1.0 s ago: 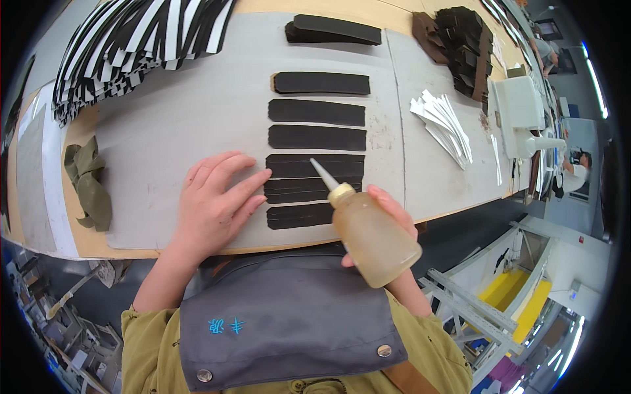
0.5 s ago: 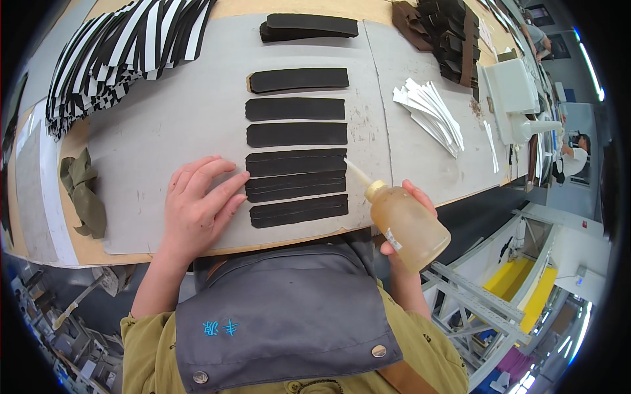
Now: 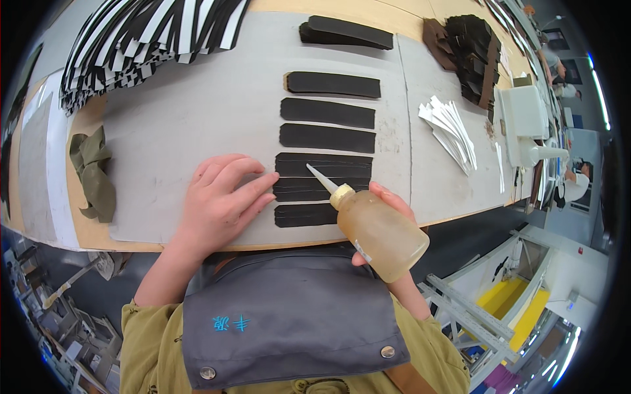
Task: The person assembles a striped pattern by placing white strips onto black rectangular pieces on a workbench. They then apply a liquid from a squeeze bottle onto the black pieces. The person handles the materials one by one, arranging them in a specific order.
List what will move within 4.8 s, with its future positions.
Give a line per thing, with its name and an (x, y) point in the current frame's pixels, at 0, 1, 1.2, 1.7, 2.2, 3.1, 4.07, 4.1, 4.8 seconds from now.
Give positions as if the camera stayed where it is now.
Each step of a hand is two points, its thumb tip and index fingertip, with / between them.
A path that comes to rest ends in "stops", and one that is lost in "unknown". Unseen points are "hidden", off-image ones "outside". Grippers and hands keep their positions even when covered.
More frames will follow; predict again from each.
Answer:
translucent squeeze bottle of glue: (379, 231) (440, 198) (432, 204) (408, 208) (353, 204) (429, 210) (364, 191) (372, 188) (451, 171)
left hand: (262, 195)/(274, 178) (256, 169)/(274, 138) (256, 168)/(271, 141) (255, 164)/(272, 143) (260, 167)/(274, 149) (255, 163)/(271, 147) (259, 167)/(274, 150) (258, 167)/(273, 148) (256, 147)/(276, 117)
right hand: (336, 264)/(379, 190) (442, 217)/(441, 168) (420, 223)/(439, 172) (367, 233)/(417, 171) (312, 232)/(349, 158) (400, 231)/(438, 175) (340, 234)/(369, 144) (354, 229)/(377, 140) (466, 183)/(444, 146)

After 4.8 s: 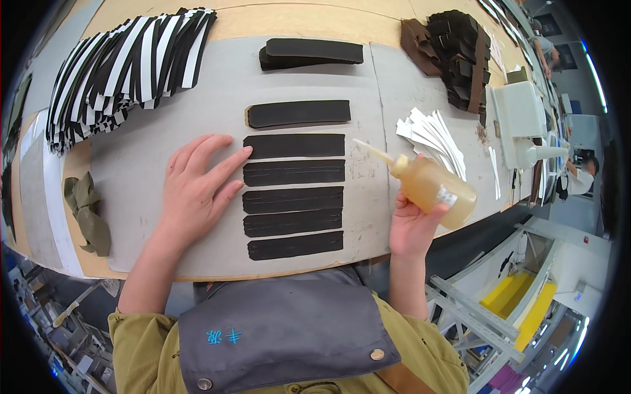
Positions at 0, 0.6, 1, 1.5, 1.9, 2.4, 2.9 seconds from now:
translucent squeeze bottle of glue: (434, 190) (401, 205) (368, 205) (312, 208) (384, 210) (405, 206) (342, 206)
right hand: (449, 206)/(428, 161) (367, 230)/(412, 165) (319, 237)/(373, 162) (274, 238)/(302, 158) (335, 237)/(390, 166) (375, 230)/(414, 165) (296, 242)/(337, 159)

